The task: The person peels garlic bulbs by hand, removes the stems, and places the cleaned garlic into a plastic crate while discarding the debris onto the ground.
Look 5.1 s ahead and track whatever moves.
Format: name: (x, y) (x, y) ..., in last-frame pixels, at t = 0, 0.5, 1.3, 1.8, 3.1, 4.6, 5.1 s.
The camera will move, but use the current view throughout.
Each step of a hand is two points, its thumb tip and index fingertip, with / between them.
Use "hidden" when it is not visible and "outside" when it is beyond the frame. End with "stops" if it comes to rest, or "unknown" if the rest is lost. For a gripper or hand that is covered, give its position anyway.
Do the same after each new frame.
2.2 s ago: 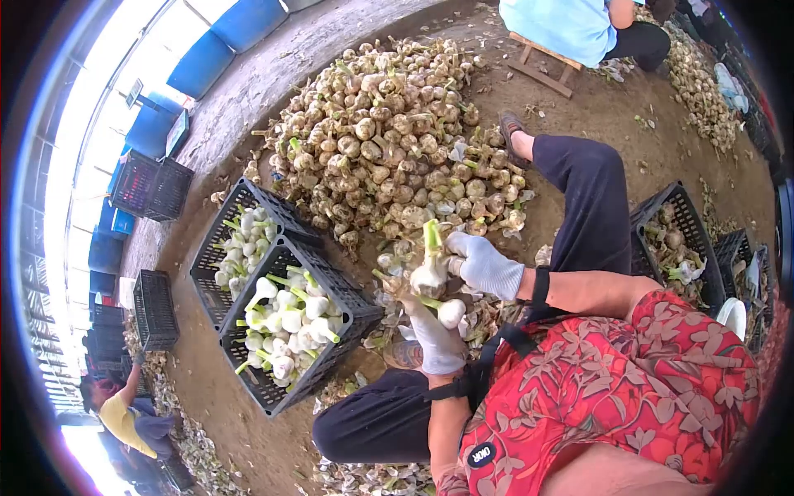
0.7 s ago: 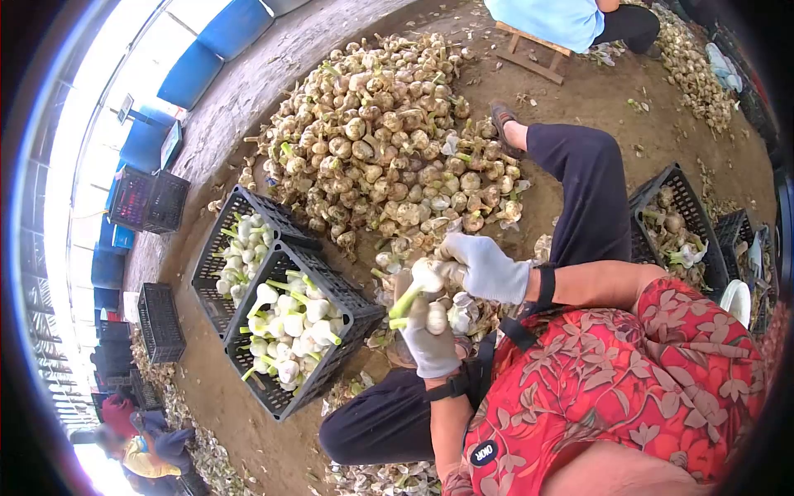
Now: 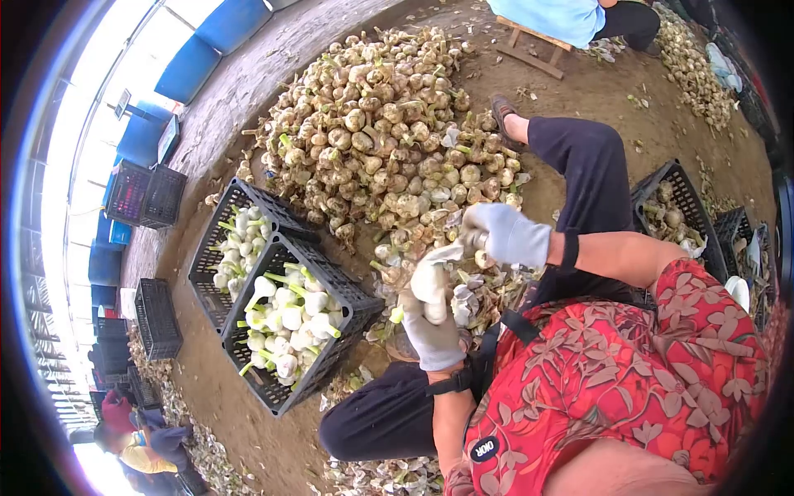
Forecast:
small peeled garlic bulb: (435, 311) (428, 314) (263, 288) hidden hidden hidden hidden
garlic bulb with green stem: (427, 283) (409, 290) (244, 269) hidden hidden hidden hidden
garlic bulb with thin stem: hidden hidden (437, 293) (437, 293) (420, 271) (422, 273) (433, 275)
left hand: (397, 294)/(414, 276) (387, 302)/(405, 278) (238, 306)/(252, 269) (439, 320)/(428, 313) (438, 274)/(430, 256) (438, 277)/(410, 263) (412, 279)/(431, 269)
right hand: (471, 237)/(470, 230) (448, 263)/(420, 256) (429, 180)/(409, 174) (419, 170)/(406, 160) (435, 266)/(440, 266) (455, 257)/(432, 253) (453, 252)/(446, 244)

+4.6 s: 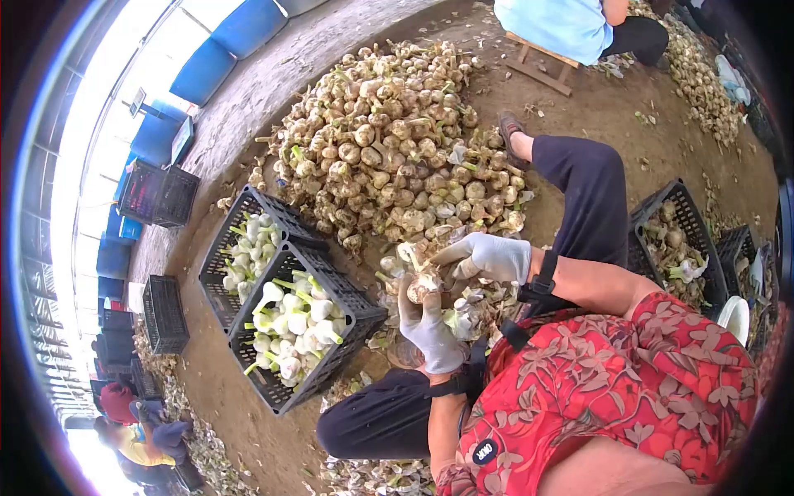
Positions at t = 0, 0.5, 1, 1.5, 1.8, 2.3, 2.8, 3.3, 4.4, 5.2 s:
garlic bulb with thin stem: (424, 285) (434, 288) (428, 288) (422, 293) (434, 291) (421, 294) (426, 272) (411, 318) (394, 335) (445, 304)
garlic bulb with pale stem: hidden hidden hidden hidden hidden hidden hidden hidden (435, 299) (423, 272)
left hand: (436, 291)/(411, 277) (413, 291)/(431, 283) (430, 284)/(407, 274) (414, 287)/(408, 278) (420, 296)/(420, 275) (409, 301)/(412, 284) (415, 305)/(417, 273) (386, 310)/(395, 280) (364, 315)/(362, 308) (435, 277)/(417, 264)
right hand: (453, 272)/(433, 268) (453, 268)/(447, 260) (438, 278)/(429, 271) (443, 280)/(433, 268) (449, 240)/(452, 234) (443, 290)/(432, 276) (440, 290)/(437, 283) (474, 223)/(465, 229) (462, 291)/(461, 288) (431, 252)/(430, 254)

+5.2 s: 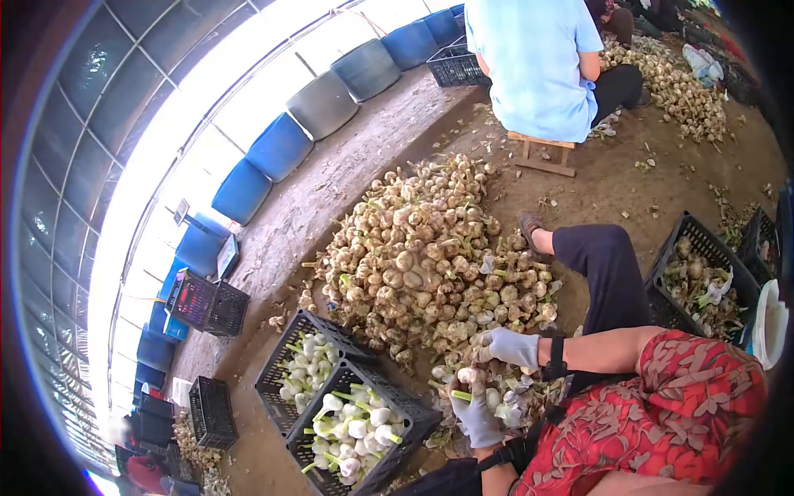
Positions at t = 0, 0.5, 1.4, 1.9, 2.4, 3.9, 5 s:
garlic bulb with pale stem: (468, 374) (467, 387) (472, 391) (465, 390) (471, 389) (473, 390) (491, 392)
left hand: (477, 377)/(461, 369) (475, 388)/(454, 385) (458, 396)/(459, 383) (455, 398)/(449, 386) (445, 400)/(465, 381) (459, 399)/(477, 383) (507, 394)/(479, 380)
right hand: (472, 357)/(471, 359) (470, 378)/(471, 379) (471, 381)/(474, 385) (479, 381)/(468, 377) (481, 374)/(474, 365) (484, 355)/(477, 349) (496, 387)/(488, 385)

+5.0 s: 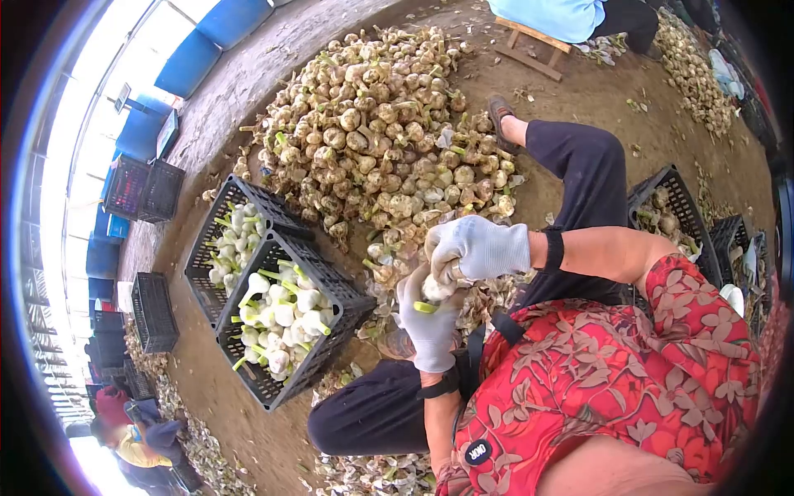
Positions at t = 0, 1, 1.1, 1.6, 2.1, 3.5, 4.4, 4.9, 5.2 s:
garlic bulb with thin stem: hidden (425, 321) (426, 318) (282, 264) hidden hidden hidden hidden hidden
garlic bulb with pale stem: (438, 284) (398, 294) (399, 289) (262, 260) hidden hidden hidden hidden hidden
garlic bulb with green stem: hidden hidden hidden hidden hidden (415, 280) (423, 283) (405, 278) (371, 302)
left hand: (458, 291)/(426, 267) (371, 303)/(404, 278) (376, 301)/(406, 277) (259, 269)/(274, 240) (478, 260)/(474, 252) (429, 276)/(396, 261) (395, 282)/(409, 257) (372, 290)/(389, 259) (354, 298)/(361, 280)
right hand: (448, 280)/(437, 275) (432, 283)/(409, 254) (420, 283)/(407, 266) (401, 112)/(405, 127) (416, 77)/(419, 90) (420, 261)/(417, 263) (434, 281)/(425, 282) (451, 208)/(440, 214) (487, 285)/(461, 267)

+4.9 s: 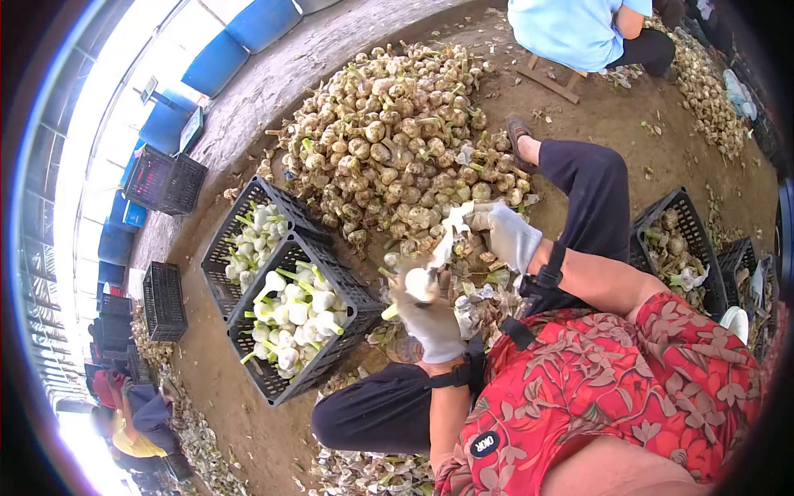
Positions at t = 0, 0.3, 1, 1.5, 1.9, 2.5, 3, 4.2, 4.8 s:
garlic bulb with green stem: (421, 284) (385, 305) (402, 288) (412, 288) (427, 284) (427, 272) (405, 286) (421, 240) (445, 302)
large garlic bulb with thick stem: hidden hidden hidden hidden hidden hidden hidden (409, 223) (411, 282)
left hand: (388, 293)/(407, 266) (370, 300)/(378, 283) (372, 299)/(389, 274) (386, 294)/(395, 276) (405, 281)/(419, 267) (404, 268)/(414, 254) (387, 288)/(400, 270) (412, 216)/(406, 219) (430, 282)/(392, 275)
right hand: (467, 221)/(456, 226) (496, 295)/(473, 276) (443, 303)/(436, 281) (428, 281)/(427, 277) (438, 262)/(438, 253) (520, 158)/(531, 151) (535, 173)/(547, 159) (445, 132)/(450, 134) (414, 263)/(413, 267)

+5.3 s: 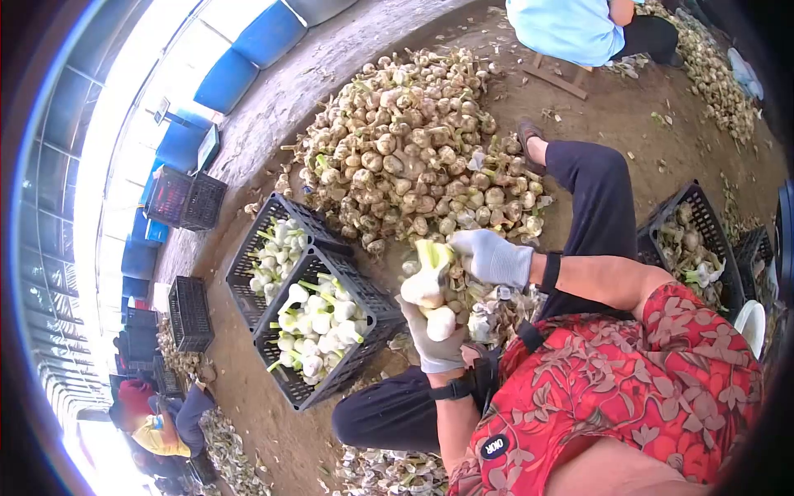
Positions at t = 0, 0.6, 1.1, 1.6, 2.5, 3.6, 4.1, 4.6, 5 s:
garlic bulb with green stem: (440, 324) (458, 315) (465, 310) (469, 320) (452, 325) (424, 325) (430, 330) (424, 333) (407, 328)
large garlic bulb with thick stem: (423, 289) (441, 284) (442, 282) (456, 285) (444, 286) (402, 300) (407, 302) (398, 303) (391, 295)
left hand: (398, 298)/(435, 281) (440, 292)/(420, 272) (441, 285)/(430, 270) (441, 297)/(460, 280) (433, 304)/(419, 287) (393, 317)/(401, 300) (407, 321)/(414, 300) (397, 323)/(408, 306) (380, 316)/(378, 307)
right hand: (462, 261)/(447, 249) (456, 272)/(448, 274) (458, 278)/(449, 274) (476, 222)/(471, 216) (457, 280)/(444, 266) (516, 320)/(507, 306) (429, 304)/(418, 295) (410, 295)/(405, 291) (402, 274)/(392, 275)

